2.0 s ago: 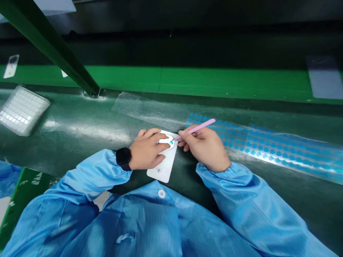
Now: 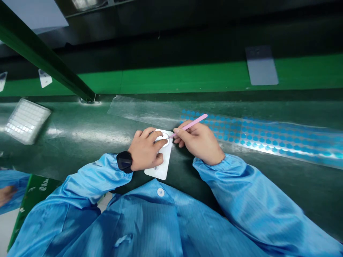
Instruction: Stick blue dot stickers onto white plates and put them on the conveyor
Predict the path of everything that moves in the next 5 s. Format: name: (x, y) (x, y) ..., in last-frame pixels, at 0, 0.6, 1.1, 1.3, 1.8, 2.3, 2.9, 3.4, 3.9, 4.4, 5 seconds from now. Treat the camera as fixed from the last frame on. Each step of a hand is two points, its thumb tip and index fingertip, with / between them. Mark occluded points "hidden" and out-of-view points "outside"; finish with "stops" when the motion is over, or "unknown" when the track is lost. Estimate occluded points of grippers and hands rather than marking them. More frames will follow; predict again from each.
pink tweezers: (188, 126) (190, 124) (190, 124) (190, 123) (193, 120) (193, 121) (191, 122) (191, 121) (195, 120) (205, 109) (208, 103)
white phone back plate: (159, 155) (159, 155) (159, 155) (159, 155) (158, 154) (146, 95) (119, 59) stops
white phone back plate: (262, 66) (262, 66) (262, 66) (262, 66) (262, 66) (262, 66) (209, 47) (201, 44) (182, 54) (157, 150) (161, 158)
blue dot sticker: hidden hidden hidden hidden (163, 139) (149, 76) hidden hidden hidden hidden hidden
left hand: (160, 154)/(166, 142) (160, 152)/(166, 143) (159, 151)/(165, 144) (159, 150)/(165, 142) (162, 156)/(161, 138) (148, 84)/(150, 72) (220, 78)/(213, 69) (196, 72)/(196, 62) (151, 57)/(155, 50) (146, 140)/(149, 136) (159, 154)/(161, 144)
right hand: (170, 129)/(175, 134) (171, 127)/(177, 132) (171, 126)/(177, 131) (172, 126)/(177, 131) (175, 123)/(180, 127) (177, 122)/(182, 127) (178, 123)/(179, 129) (176, 123)/(180, 127) (177, 122)/(184, 126) (184, 110)/(192, 114) (186, 106)/(194, 109)

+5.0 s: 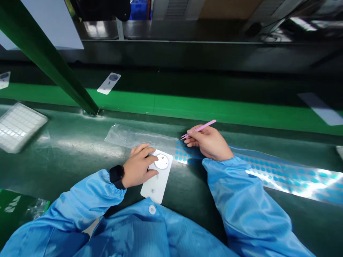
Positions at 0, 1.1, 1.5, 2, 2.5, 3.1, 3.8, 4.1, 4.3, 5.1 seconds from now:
pink tweezers: (198, 129) (198, 129) (197, 129) (190, 146) (188, 153) stops
blue dot sticker: hidden hidden (179, 141) (167, 158) (166, 162) stops
left hand: (154, 172)/(157, 162) (156, 172)/(158, 163) (156, 171)/(157, 163) (157, 173)/(157, 163) (158, 174)/(156, 164) (158, 173)/(156, 165) (157, 172)/(159, 165) (158, 173)/(162, 165) stops
right hand: (181, 130)/(187, 133) (181, 131)/(188, 133) (180, 129)/(186, 135) (175, 146)/(180, 151) (171, 151)/(175, 158) stops

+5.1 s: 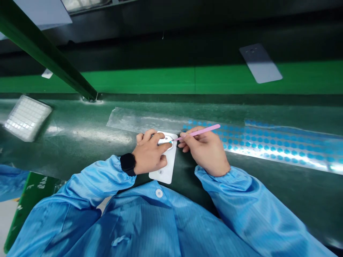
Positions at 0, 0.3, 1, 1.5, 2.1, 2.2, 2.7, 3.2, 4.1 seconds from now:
pink tweezers: (197, 133) (198, 133) (197, 132) (199, 131) (203, 129) (203, 129) (202, 129) (196, 129) (202, 129)
white phone back plate: (163, 158) (163, 158) (163, 158) (163, 158) (159, 145) (156, 134) (143, 70) (125, 62) (77, 76)
blue dot sticker: (171, 143) (171, 143) (170, 143) (169, 143) (164, 140) (158, 131) hidden hidden hidden
left hand: (163, 155)/(170, 146) (164, 155)/(170, 145) (163, 155)/(169, 145) (161, 152)/(166, 148) (158, 154)/(162, 150) (154, 145)/(157, 141) (139, 72)/(140, 67) (146, 58)/(141, 54) (167, 53)/(173, 44)
right hand: (178, 132)/(182, 137) (178, 132)/(183, 137) (178, 132)/(184, 137) (180, 132)/(184, 136) (183, 129)/(189, 132) stops

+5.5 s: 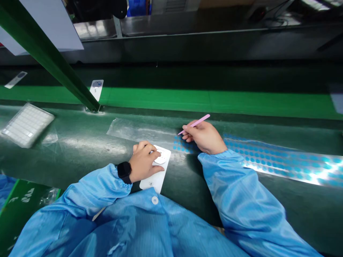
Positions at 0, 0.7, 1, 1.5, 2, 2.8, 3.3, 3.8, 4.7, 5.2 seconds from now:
pink tweezers: (194, 125) (183, 146) stops
blue dot sticker: (177, 136) (164, 157) (164, 156) (164, 157) (164, 157) (164, 156) hidden hidden hidden (163, 156)
right hand: (178, 126)/(184, 131) (168, 145)/(172, 151) (167, 145)/(172, 151) (167, 145)/(172, 152) (167, 146)/(172, 152) (168, 146)/(171, 152) (169, 146)/(173, 151) stops

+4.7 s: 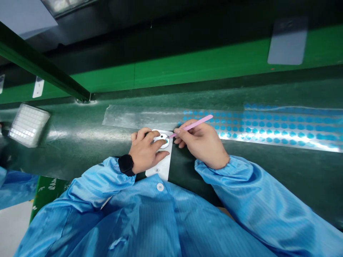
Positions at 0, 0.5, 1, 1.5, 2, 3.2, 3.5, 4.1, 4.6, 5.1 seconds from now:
pink tweezers: (191, 126) (191, 126) (197, 121) (196, 121) (187, 126) (203, 107) (201, 107) (200, 107) (185, 116) (185, 117)
white phone back plate: (160, 156) (160, 156) (157, 152) (133, 76) stops
white phone back plate: (288, 41) (288, 41) (288, 41) (288, 41) (279, 16) (154, 145) (158, 144) (159, 147) stops
blue dot sticker: hidden hidden hidden hidden hidden hidden hidden (179, 124) (161, 132) (163, 133)
left hand: (168, 153)/(165, 143) (167, 153)/(164, 143) (163, 146)/(162, 129) (142, 44)/(144, 36) (245, 60)/(234, 49) (147, 145)/(148, 142) (157, 148)/(158, 139) (159, 149)/(158, 141) (161, 154)/(159, 142) (161, 154)/(161, 142)
right hand: (170, 128)/(177, 134) (171, 129)/(177, 133) (182, 121)/(184, 127) (182, 121)/(185, 124) (171, 133)/(177, 135) (182, 114)/(191, 114) (181, 114)/(191, 113) (184, 111)/(192, 113) (165, 121)/(175, 124) (166, 122)/(174, 126)

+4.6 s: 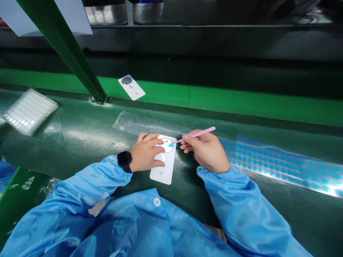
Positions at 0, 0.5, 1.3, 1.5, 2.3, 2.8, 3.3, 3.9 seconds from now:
left hand: (163, 165)/(163, 154) (163, 166)/(165, 154) (166, 164)/(164, 152) (166, 164)/(165, 151) (165, 161)/(170, 149) stops

